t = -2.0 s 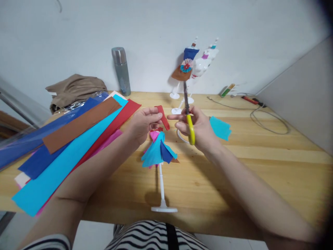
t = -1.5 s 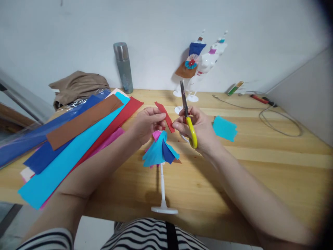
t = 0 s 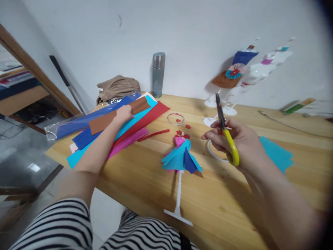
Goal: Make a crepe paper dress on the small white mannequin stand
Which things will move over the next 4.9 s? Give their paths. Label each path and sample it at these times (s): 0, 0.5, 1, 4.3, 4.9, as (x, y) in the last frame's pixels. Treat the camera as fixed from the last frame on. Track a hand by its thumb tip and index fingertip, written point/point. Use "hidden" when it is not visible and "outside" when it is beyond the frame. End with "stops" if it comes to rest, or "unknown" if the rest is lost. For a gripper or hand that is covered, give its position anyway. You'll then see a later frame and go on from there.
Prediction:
yellow-handled scissors: (225, 131) (221, 133) (223, 132) (223, 133) (248, 143)
pale pink crepe paper sheet: (74, 147) (74, 147) (74, 147) (93, 38) (188, 128)
brown crepe paper sheet: (114, 117) (117, 111) (141, 108) (148, 106) (148, 106)
dark blue crepe paper sheet: (86, 138) (86, 138) (102, 127) (119, 129) (119, 129)
left hand: (135, 118)/(133, 115) (129, 107)/(128, 110) (139, 115)/(134, 116) (70, 13)/(68, 16) (153, 133)/(163, 133)
right hand: (200, 136)/(213, 127) (196, 139)/(210, 130) (198, 137)/(212, 128) (198, 138)/(209, 127) (239, 116)/(224, 124)

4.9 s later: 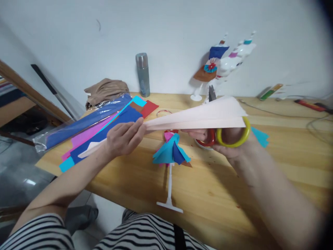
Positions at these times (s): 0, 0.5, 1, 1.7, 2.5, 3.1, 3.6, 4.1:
yellow-handled scissors: (219, 131) (224, 117) (225, 115) (227, 111) (168, 160) (188, 138) (191, 139) (187, 153)
pale pink crepe paper sheet: (166, 124) (157, 142) (166, 141) (121, 92) (132, 139) (143, 140) (147, 147) (143, 154)
left hand: (139, 132)/(148, 131) (146, 155)/(151, 149) (139, 144)/(152, 131) (118, 100)/(117, 94) (113, 103)/(114, 101) (155, 143)/(157, 137) (163, 156)/(168, 160) (160, 192)/(160, 207)
right hand: (208, 108)/(200, 116) (198, 126)/(205, 120) unknown

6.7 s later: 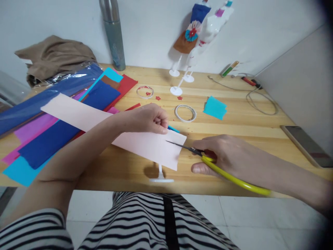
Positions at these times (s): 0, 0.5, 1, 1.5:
yellow-handled scissors: (206, 158) (205, 160) (195, 157) (190, 156)
right hand: (184, 167)/(206, 164) (185, 170)/(203, 164) (174, 167)/(189, 160) (167, 162)/(192, 160)

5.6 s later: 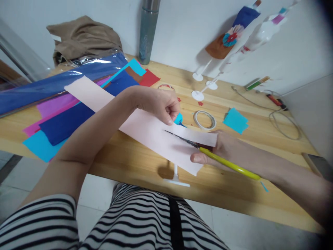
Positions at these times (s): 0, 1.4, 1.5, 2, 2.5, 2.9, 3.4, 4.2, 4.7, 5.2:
yellow-handled scissors: (204, 150) (191, 143) (190, 143) (191, 143) (185, 139) (185, 138) (186, 138) (179, 139) stops
left hand: (169, 124)/(166, 124) (172, 126)/(168, 125) (172, 126)/(167, 125) (158, 120)/(156, 120) (157, 120)/(154, 120) (160, 121)/(156, 121) (166, 123)/(161, 123) (169, 124)/(164, 125) (170, 125)/(165, 125) (158, 119)/(149, 116)
right hand: (185, 161)/(189, 153) (175, 150)/(195, 148) (175, 150)/(195, 148) (172, 152)/(197, 148) (168, 151)/(193, 145) (167, 144)/(176, 144) (170, 144)/(176, 145) (160, 146)/(181, 146) (157, 144)/(179, 145) (157, 144)/(180, 145)

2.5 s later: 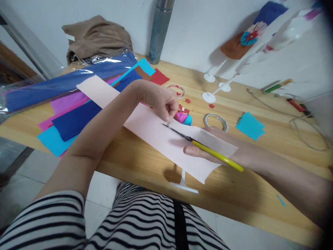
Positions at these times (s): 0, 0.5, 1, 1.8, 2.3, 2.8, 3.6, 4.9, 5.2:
yellow-handled scissors: (197, 143) (196, 142) (197, 141) (190, 143) (188, 142) (188, 142) (185, 138) (179, 134) (179, 134)
left hand: (167, 121)/(163, 121) (170, 123)/(166, 122) (176, 125)/(171, 124) (180, 127)/(174, 127) (180, 128)/(175, 127) (168, 120)/(159, 117) (161, 121)/(159, 118) (161, 120)/(158, 116) (158, 120)/(154, 114)
right hand: (178, 154)/(205, 150) (178, 147)/(186, 148) (181, 147)/(186, 148) (170, 148)/(191, 150) (168, 146)/(189, 148) (168, 146)/(191, 149) (165, 143)/(186, 146) (157, 140)/(182, 141) (158, 139)/(183, 143)

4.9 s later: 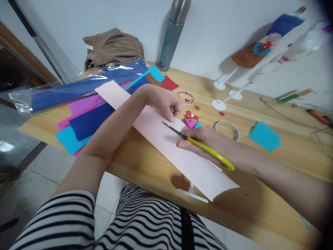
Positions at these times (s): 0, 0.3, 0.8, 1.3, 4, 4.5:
yellow-handled scissors: (191, 140) (192, 140) (188, 135) (184, 132) (214, 112) hidden
left hand: (173, 125)/(169, 121) (169, 125)/(165, 119) (170, 123)/(167, 119) (171, 124)/(167, 119) (161, 122)/(163, 122) (154, 119)/(157, 122)
right hand: (170, 144)/(194, 147) (172, 144)/(195, 149) (167, 136)/(188, 144) (164, 132)/(184, 143) (200, 122)/(207, 120) unknown

